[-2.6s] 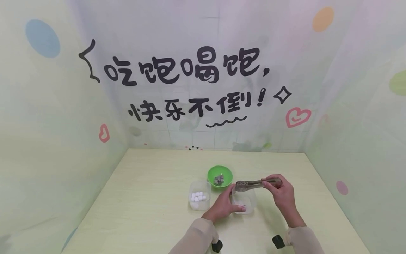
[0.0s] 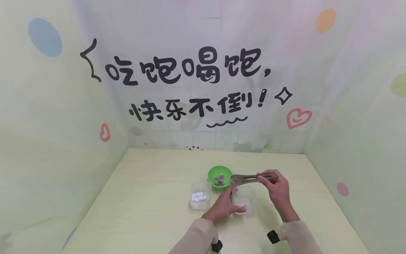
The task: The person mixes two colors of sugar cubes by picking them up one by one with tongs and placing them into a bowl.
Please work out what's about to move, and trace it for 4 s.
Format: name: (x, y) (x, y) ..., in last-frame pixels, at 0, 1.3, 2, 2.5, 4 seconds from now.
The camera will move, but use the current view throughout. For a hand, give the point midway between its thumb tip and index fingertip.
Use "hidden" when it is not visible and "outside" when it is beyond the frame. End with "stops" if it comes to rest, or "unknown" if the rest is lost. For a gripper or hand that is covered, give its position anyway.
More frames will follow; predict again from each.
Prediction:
metal tongs: (253, 179) (258, 196) (257, 196) (258, 191) (252, 172)
gray sugar cube: hidden hidden (241, 201) (240, 194) (230, 173)
right hand: (255, 175) (255, 192) (256, 192) (259, 187) (253, 169)

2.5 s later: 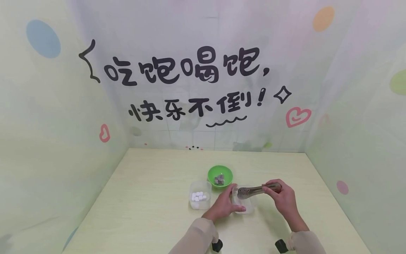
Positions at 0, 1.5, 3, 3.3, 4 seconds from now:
metal tongs: (258, 190) (251, 171) (251, 173) (252, 176) (250, 181)
gray sugar cube: (240, 193) (230, 172) (230, 173) (229, 176) (227, 180)
right hand: (258, 186) (253, 169) (253, 170) (252, 173) (250, 179)

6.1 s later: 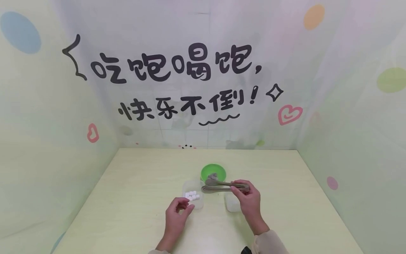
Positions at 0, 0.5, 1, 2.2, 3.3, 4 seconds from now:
metal tongs: (225, 186) (220, 187) (213, 190) (205, 191) stops
left hand: (186, 203) (182, 198) (181, 194) (186, 189) stops
right hand: (227, 185) (221, 185) (214, 187) (202, 189) (201, 191) (203, 192)

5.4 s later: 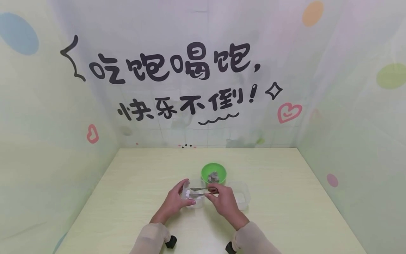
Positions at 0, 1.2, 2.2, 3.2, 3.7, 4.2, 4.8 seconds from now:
metal tongs: (204, 191) (207, 187) (216, 181) (221, 177) (213, 182) (206, 189) (202, 192)
white sugar cube: (192, 193) (192, 187) (200, 178) (214, 183) stops
right hand: (200, 191) (205, 187) (216, 181) (221, 178) (213, 184) (205, 188) (201, 190)

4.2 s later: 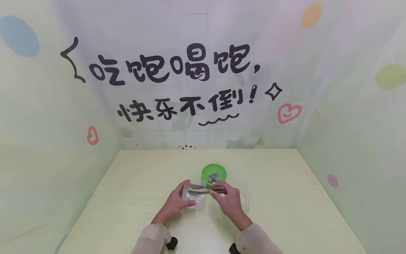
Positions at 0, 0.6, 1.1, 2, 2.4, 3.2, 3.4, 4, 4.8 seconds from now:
metal tongs: (206, 190) (202, 193) (202, 194) (209, 187) (214, 184) (224, 179) (226, 178) (227, 178) (218, 180)
white sugar cube: hidden hidden hidden (192, 188) (195, 184) hidden hidden (212, 184) (212, 184)
right hand: (206, 189) (201, 191) (200, 192) (209, 185) (214, 182) (225, 178) (226, 178) (227, 178) (219, 180)

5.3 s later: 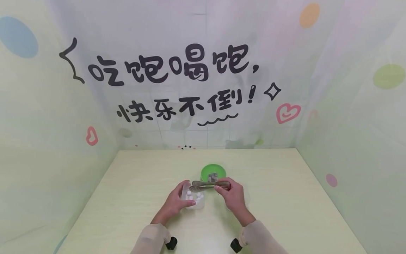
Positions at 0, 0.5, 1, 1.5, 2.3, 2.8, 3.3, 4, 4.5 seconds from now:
metal tongs: (210, 186) (205, 189) (202, 190) (202, 191) (204, 186) (209, 182) (219, 177) (228, 171) (228, 173)
white sugar cube: hidden hidden hidden hidden hidden (191, 184) (200, 176) (208, 169) (208, 182)
right hand: (210, 185) (204, 186) (201, 187) (200, 189) (203, 184) (209, 181) (220, 176) (228, 171) (228, 173)

